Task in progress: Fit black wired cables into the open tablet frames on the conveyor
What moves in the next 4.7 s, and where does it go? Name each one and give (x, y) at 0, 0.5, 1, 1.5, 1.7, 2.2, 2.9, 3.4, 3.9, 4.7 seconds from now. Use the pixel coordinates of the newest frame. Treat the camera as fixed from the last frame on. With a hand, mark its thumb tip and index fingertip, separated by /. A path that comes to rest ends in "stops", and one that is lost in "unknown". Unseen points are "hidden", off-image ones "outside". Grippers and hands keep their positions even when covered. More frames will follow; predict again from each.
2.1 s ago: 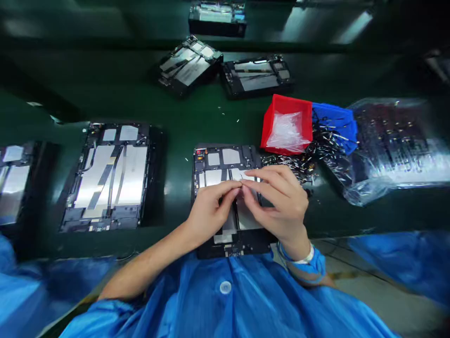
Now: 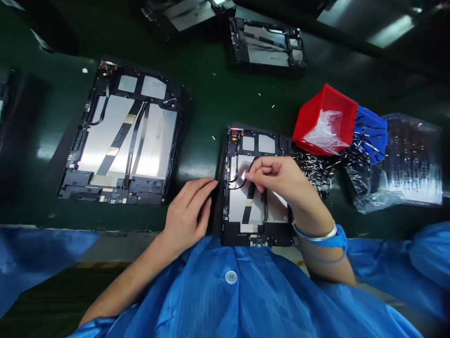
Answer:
open black tablet frame: (257, 188) (257, 188) (257, 188) (257, 188) (257, 188) (257, 188) (257, 188) (257, 188) (257, 190) (287, 46)
thin black cable: (242, 183) (239, 182) (238, 185) (237, 185) (237, 183) (237, 182) (238, 179) (235, 174) (253, 22) (253, 22)
left hand: (207, 200)/(220, 185) (211, 203)/(227, 187) (211, 200)/(231, 184) (213, 199)/(227, 188) (227, 201)/(233, 182) (232, 202)/(236, 181) (232, 202)/(236, 181) (230, 204)/(237, 180) (232, 230)/(231, 194) (256, 57)/(247, 32)
right hand: (238, 177)/(252, 180) (235, 172)/(245, 177) (237, 172)/(245, 176) (238, 171)/(243, 175) (239, 172)/(243, 175) (241, 172)/(242, 175) (252, 180)/(243, 174) (257, 170)/(245, 159) (280, 194)/(282, 178) (311, 162)/(304, 146)

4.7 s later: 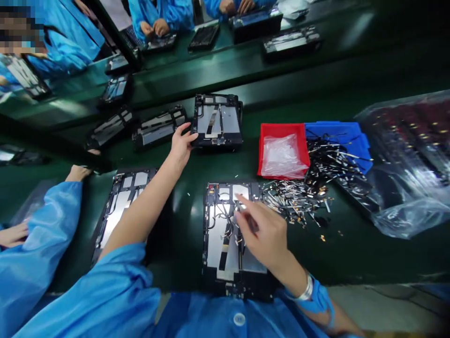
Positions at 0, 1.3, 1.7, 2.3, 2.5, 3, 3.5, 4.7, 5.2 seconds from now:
open black tablet frame: (217, 120) (137, 154) stops
open black tablet frame: (160, 127) (149, 127) (125, 129) (207, 233) (170, 244) (136, 266) (169, 255) (223, 240) (226, 238)
thin black cable: hidden hidden hidden hidden hidden (228, 218) (228, 221) (270, 229) (233, 222)
left hand: (198, 136)/(190, 125) (123, 119)/(125, 118) (109, 151)/(103, 152) (142, 269)/(173, 231) (140, 268)/(142, 243) (105, 281)/(105, 248) (135, 271)/(130, 236) (195, 248)/(198, 215) (228, 229)/(229, 220)
right hand: (240, 210)/(232, 196) (231, 208)/(223, 209) (237, 203)/(230, 199) (219, 215)/(219, 202) (234, 214)/(233, 215) (230, 211)/(230, 215) (234, 221)/(236, 224) (274, 221)/(281, 223) (233, 214)/(238, 217)

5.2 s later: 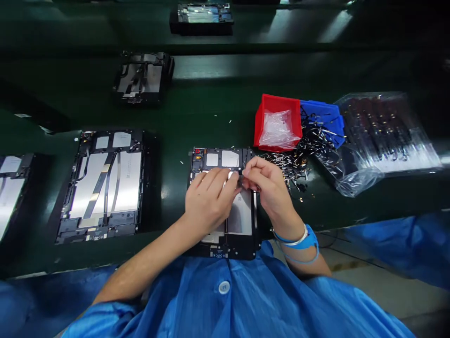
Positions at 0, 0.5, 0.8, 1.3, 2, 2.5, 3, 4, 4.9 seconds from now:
open black tablet frame: (222, 202) (222, 202) (222, 202) (222, 202) (222, 202) (222, 202) (222, 202) (218, 199) (214, 196)
thin black cable: (241, 179) (241, 169) (249, 157) (246, 166) (233, 168) (226, 159) (214, 166) (193, 194) (197, 188)
left hand: (236, 187)/(236, 179) (239, 171)/(238, 169) (254, 172)/(249, 173) (243, 172)/(252, 168) (241, 178)/(235, 148) (227, 179)/(219, 149) (219, 193)/(213, 153) (188, 200)/(189, 188) (201, 216)/(201, 194)
right hand: (242, 171)/(247, 175) (240, 170)/(240, 176) (247, 162)/(246, 163) (251, 166)/(245, 167) (234, 174)/(229, 176) (281, 138)/(271, 131) (224, 175)/(215, 178) (196, 187)/(197, 185) (202, 182)/(204, 184)

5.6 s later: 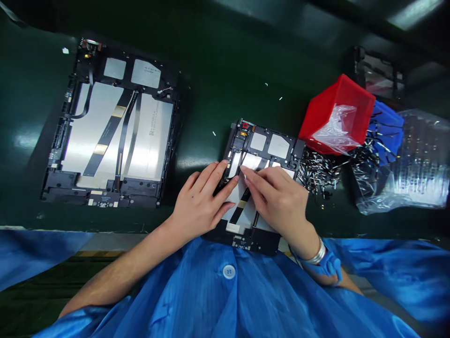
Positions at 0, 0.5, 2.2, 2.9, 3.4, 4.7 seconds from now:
open black tablet frame: (256, 186) (259, 190) outside outside stops
thin black cable: hidden hidden hidden (276, 184) (287, 187) (308, 181)
left hand: (233, 201)/(237, 178) (220, 204)/(220, 173) outside (252, 195)/(273, 184) (286, 187)/(285, 189) (313, 187)/(304, 183)
right hand: (251, 178)/(240, 169) (297, 173)/(294, 156) (331, 172)/(319, 166) (287, 184)/(284, 191) (312, 189)/(306, 189) (323, 179)/(313, 179)

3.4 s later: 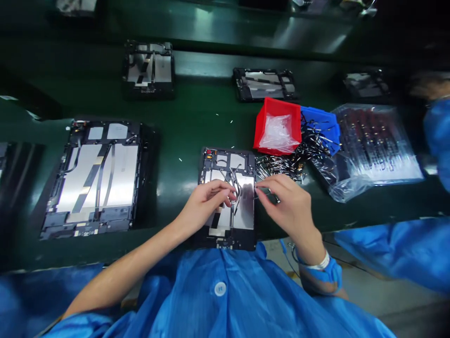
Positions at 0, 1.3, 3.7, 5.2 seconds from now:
open black tablet frame: (266, 84) (266, 84) hidden (234, 200)
thin black cable: (238, 191) (242, 182) (303, 153) (209, 197)
left hand: (231, 191)/(235, 193) (245, 186)/(245, 185) unknown
right hand: (259, 188)/(256, 190) (250, 178)/(241, 180) (295, 156)/(304, 156) (211, 198)/(210, 197)

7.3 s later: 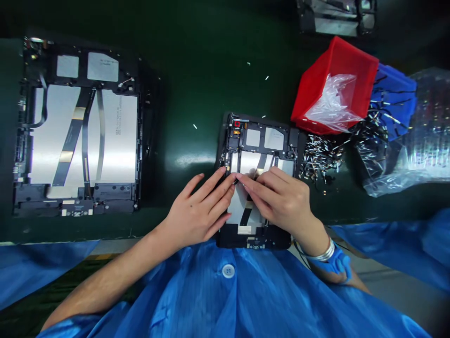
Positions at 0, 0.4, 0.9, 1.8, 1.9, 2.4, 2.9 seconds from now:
right hand: (250, 185)/(237, 176) (249, 183)/(240, 179) (248, 184)/(241, 178) (243, 155)/(243, 157) (245, 155)/(244, 158) (245, 155)/(243, 158) (254, 170)/(244, 159)

